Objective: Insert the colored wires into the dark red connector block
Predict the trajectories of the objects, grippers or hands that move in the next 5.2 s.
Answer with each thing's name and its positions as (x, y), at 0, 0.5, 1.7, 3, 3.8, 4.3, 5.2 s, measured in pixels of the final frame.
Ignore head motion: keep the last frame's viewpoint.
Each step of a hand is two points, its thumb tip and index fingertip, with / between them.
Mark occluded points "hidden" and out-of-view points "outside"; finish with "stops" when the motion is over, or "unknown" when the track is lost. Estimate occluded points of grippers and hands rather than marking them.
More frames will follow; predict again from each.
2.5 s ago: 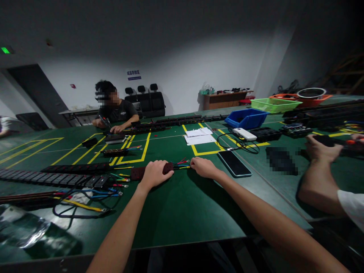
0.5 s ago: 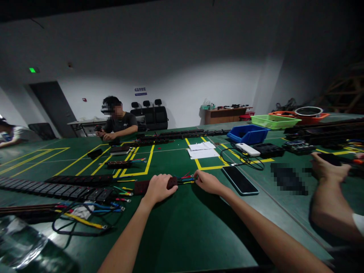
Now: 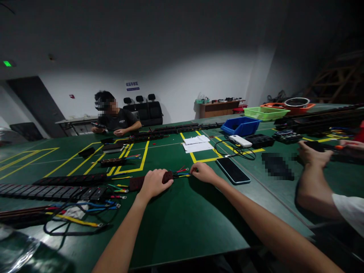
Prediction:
right hand: (194, 172)/(191, 174) (191, 175)/(192, 176) (191, 173)/(190, 172) (187, 170)/(188, 169) (188, 171)/(188, 168) (186, 168)/(185, 164) (190, 163)/(189, 168)

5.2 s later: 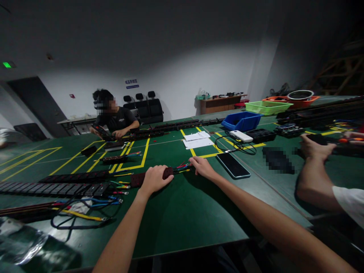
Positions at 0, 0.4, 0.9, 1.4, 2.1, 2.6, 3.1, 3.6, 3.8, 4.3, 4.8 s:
right hand: (190, 159)/(189, 164) (190, 160)/(190, 165) (189, 159)/(189, 163) (192, 164)/(189, 163) (192, 165)/(189, 163) (194, 162)/(191, 162) (193, 163)/(190, 163) (190, 166)/(188, 165) stops

